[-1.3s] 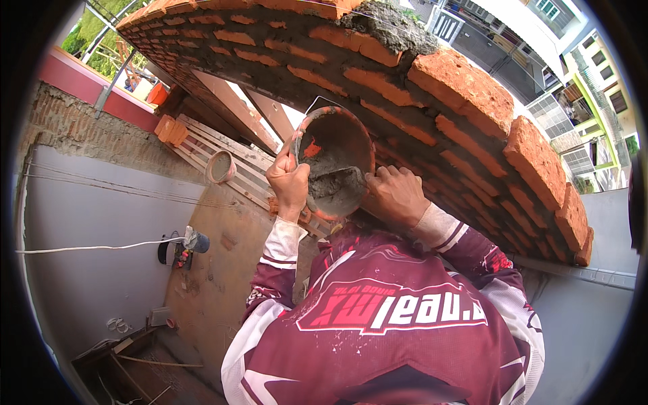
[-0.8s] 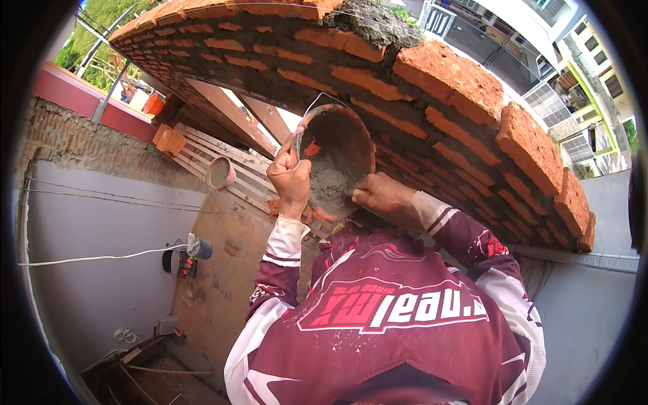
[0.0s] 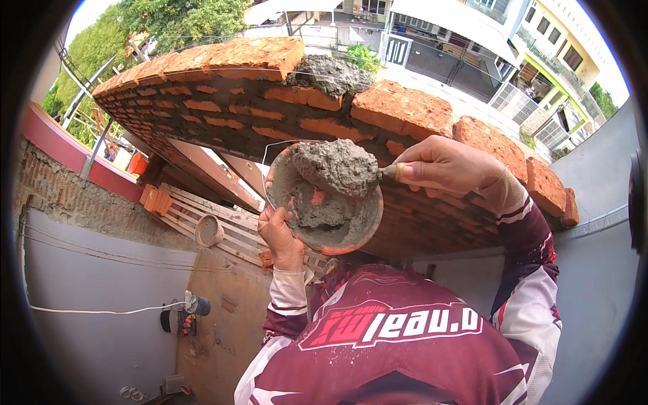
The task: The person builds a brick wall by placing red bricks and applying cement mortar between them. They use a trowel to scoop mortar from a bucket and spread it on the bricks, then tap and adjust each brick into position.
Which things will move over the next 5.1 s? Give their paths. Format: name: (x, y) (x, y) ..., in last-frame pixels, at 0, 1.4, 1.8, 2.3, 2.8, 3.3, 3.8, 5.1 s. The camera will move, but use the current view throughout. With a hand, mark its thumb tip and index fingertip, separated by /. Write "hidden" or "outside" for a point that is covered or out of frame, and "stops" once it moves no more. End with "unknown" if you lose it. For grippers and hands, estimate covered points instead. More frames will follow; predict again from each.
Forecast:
orange mortar bucket: (324, 198) (315, 204) (318, 204) (322, 207) (309, 199) (325, 205) (332, 195) (329, 200)
wooden-handled trowel: (356, 172) (312, 203) (328, 208) (334, 230) (330, 199) (335, 235) (359, 205) (341, 183)
left hand: (286, 213)/(281, 206) (281, 213)/(278, 216) (290, 206)/(278, 216) (300, 209)/(283, 219) (295, 210)/(281, 220) (295, 208)/(283, 218) (291, 209)/(284, 208) (298, 214)/(288, 221)
right hand: (399, 169)/(405, 184) (342, 216)/(342, 209) (349, 218)/(352, 215) (344, 238)/(351, 237) (358, 216)/(361, 199) (351, 238)/(356, 242) (393, 201)/(398, 215) (363, 197)/(364, 186)

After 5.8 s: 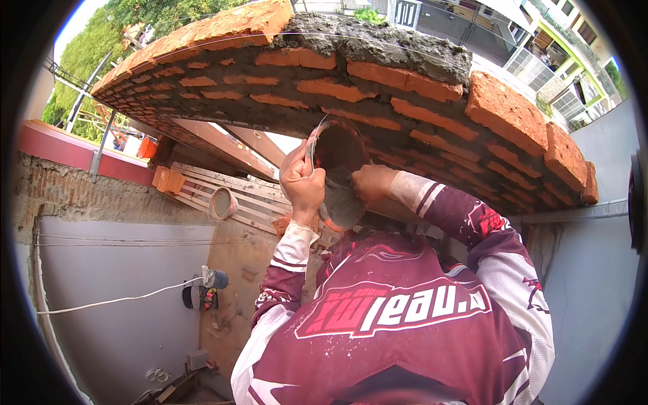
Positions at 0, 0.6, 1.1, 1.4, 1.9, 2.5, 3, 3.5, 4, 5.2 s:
orange mortar bucket: (336, 174) (341, 180) (314, 164) (317, 156) (315, 158) (316, 160) (295, 171) (289, 164) (293, 166) (341, 191)
wooden-handled trowel: (344, 179) (354, 191) (318, 164) (305, 158) (321, 177) (335, 172) (305, 188) (317, 198) (311, 167) (378, 143)
left hand: (312, 167)/(304, 175) (320, 174)/(307, 181) (281, 179)/(277, 157) (286, 173)/(287, 154) (284, 168)/(282, 150) (302, 177)/(293, 188) (264, 201)/(262, 196) (272, 192)/(265, 206) (275, 196)/(270, 203) (305, 210)/(298, 210)
right hand: (362, 194)/(363, 192) (365, 197)/(371, 200) (350, 176)/(351, 169) (326, 173)/(332, 166) (346, 178)/(351, 175) (348, 171)/(355, 172) (339, 195)/(341, 191) (334, 201)/(343, 210) (348, 173)/(346, 162) (432, 153)/(424, 158)

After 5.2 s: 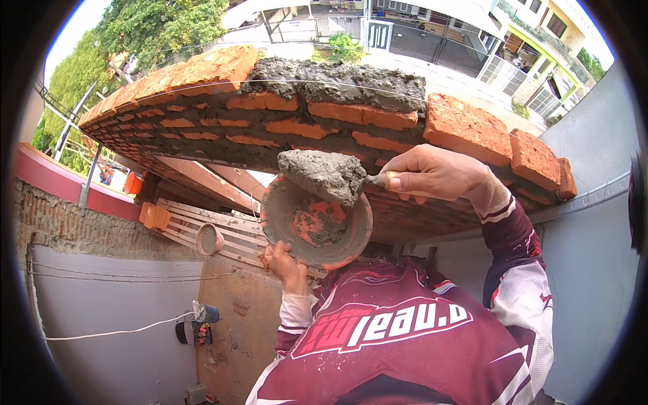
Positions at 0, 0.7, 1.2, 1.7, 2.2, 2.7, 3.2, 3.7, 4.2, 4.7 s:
orange mortar bucket: (316, 223) (326, 215) (293, 208) (270, 212) (271, 198) (282, 200) (252, 232) (249, 233) (261, 238) (295, 255)
wooden-handled trowel: (339, 178) (482, 59) (449, 100) (303, 225) (314, 213) (300, 216) (287, 18) (300, 52) (280, 145) (334, 117)
left hand: (284, 243)/(277, 244) (285, 240)/(279, 239) (283, 236)/(280, 234) (267, 235)/(256, 215) (285, 228)/(280, 241) (276, 230)/(274, 233) (269, 248)/(264, 247) (266, 250)/(261, 248) (262, 256)/(257, 257) (268, 277)/(263, 279)
right hand: (389, 182)/(386, 187) (524, 98)/(524, 90) (513, 143)/(508, 125) (333, 224)/(328, 214) (327, 225)/(331, 219) (332, 224)/(340, 234) (341, 58)/(338, 37) (361, 57)/(349, 52) (325, 180)/(321, 163) (346, 181)/(350, 158)

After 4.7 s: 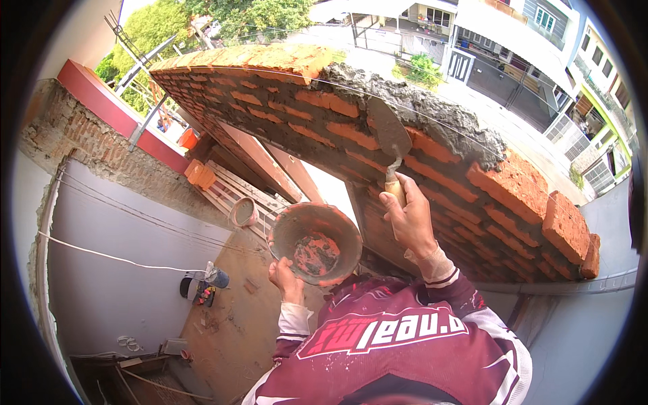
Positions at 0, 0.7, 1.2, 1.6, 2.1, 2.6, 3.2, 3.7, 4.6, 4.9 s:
orange mortar bucket: (315, 245) (308, 330) (259, 324) (222, 303) (236, 307) stops
wooden-handled trowel: (390, 134) hidden hidden hidden hidden hidden hidden (363, 239) (313, 235) (324, 246)
left hand: (286, 261)/(280, 262) (305, 339)/(308, 340) (254, 344)/(264, 344) (234, 299)/(241, 301) (308, 297)/(314, 303) (313, 301)/(316, 300) (279, 295)/(286, 299) (252, 248)/(253, 254) (244, 207)/(247, 215) (243, 201)/(247, 209)
right hand: (384, 195)/(394, 176) (430, 264)/(431, 253) (394, 247)/(395, 239) (369, 237)/(372, 232) (401, 267)/(406, 264) (381, 255)/(388, 252) (388, 262)/(392, 261) (363, 250)/(369, 252) (308, 240)/(314, 242) (320, 253)/(326, 256)

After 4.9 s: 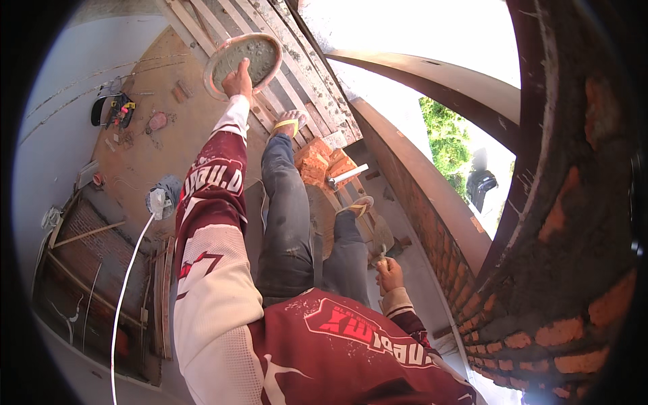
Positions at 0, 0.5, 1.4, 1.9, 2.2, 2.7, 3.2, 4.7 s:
wooden-handled trowel: (381, 241) (390, 266) (456, 381) (468, 383) (459, 365) (431, 299) (423, 272) (362, 207)
orange mortar bucket: (244, 65) (352, 150) (379, 198) (364, 236) (361, 232) (370, 238) (362, 223) (349, 201)
left hand: (245, 58)/(248, 76) (340, 150)/(334, 143) (379, 203)/(369, 197) (359, 239)/(349, 239) (359, 231)/(349, 231) (369, 243)/(361, 247) (366, 225)/(361, 231) (330, 214)/(330, 214)
right hand: (378, 262)/(379, 260) (378, 274)/(380, 277) (467, 362)/(463, 362) (476, 366)/(472, 366) (456, 354)/(454, 356) (421, 314)/(425, 313) (419, 291)/(423, 287) (366, 216)/(368, 212)

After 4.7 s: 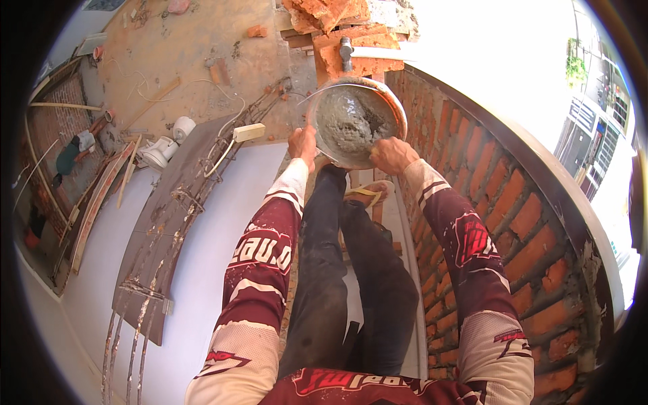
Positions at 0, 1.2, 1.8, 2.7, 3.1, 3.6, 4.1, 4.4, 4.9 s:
wooden-handled trowel: (375, 140) (374, 139) (368, 157) (372, 155) (370, 113) (365, 160) (372, 120) (358, 155) (367, 133)
left hand: (312, 129)/(311, 132) (312, 118)/(313, 127) (315, 115)/(317, 120) (311, 115)/(316, 120) (312, 115)/(317, 119) (315, 115)/(317, 119) (316, 117)/(317, 119) (319, 115)/(318, 119) (310, 115)/(313, 120)
right hand: (376, 156)/(380, 155) (392, 163)/(389, 148) (383, 162)/(384, 160) (386, 161)/(384, 155) (396, 146)/(396, 137) (379, 163)/(378, 161) (399, 154)/(401, 142) (368, 163)/(375, 164) (394, 161)/(393, 146)

